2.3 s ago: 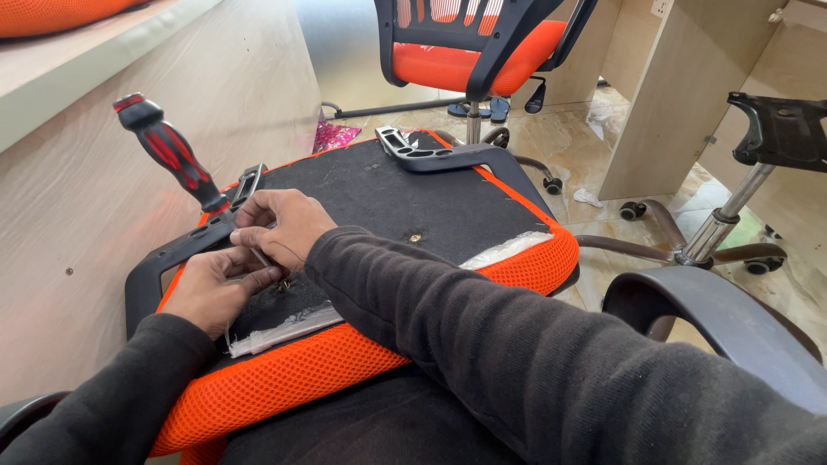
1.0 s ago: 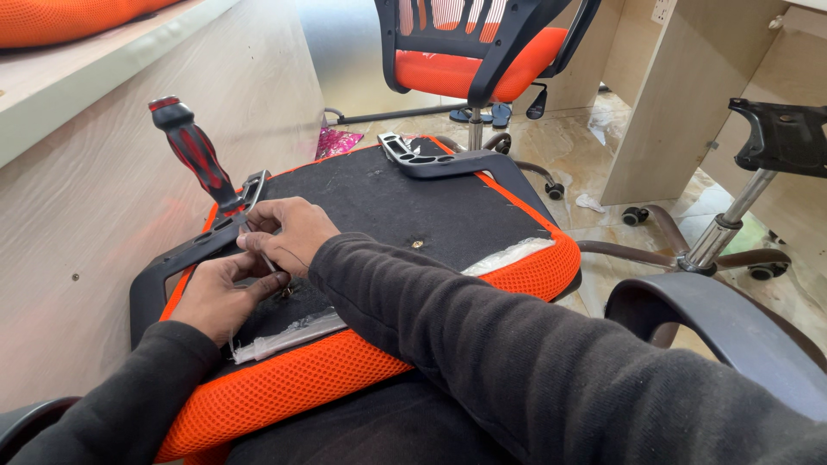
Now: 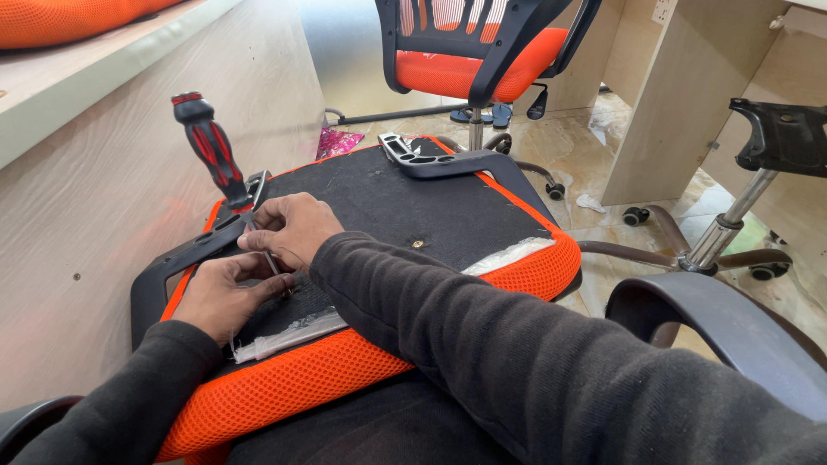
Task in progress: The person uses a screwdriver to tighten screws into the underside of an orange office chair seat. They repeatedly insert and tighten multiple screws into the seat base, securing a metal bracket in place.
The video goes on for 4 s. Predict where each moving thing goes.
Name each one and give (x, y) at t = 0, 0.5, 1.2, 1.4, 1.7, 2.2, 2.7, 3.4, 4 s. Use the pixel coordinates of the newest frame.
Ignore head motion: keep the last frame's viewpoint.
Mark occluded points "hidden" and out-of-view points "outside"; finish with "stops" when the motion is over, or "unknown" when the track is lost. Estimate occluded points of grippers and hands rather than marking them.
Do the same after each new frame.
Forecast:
red and black screwdriver: (231, 183) (217, 187) (213, 190) (219, 188) (218, 188) (221, 188) (227, 185) (215, 192) (218, 191)

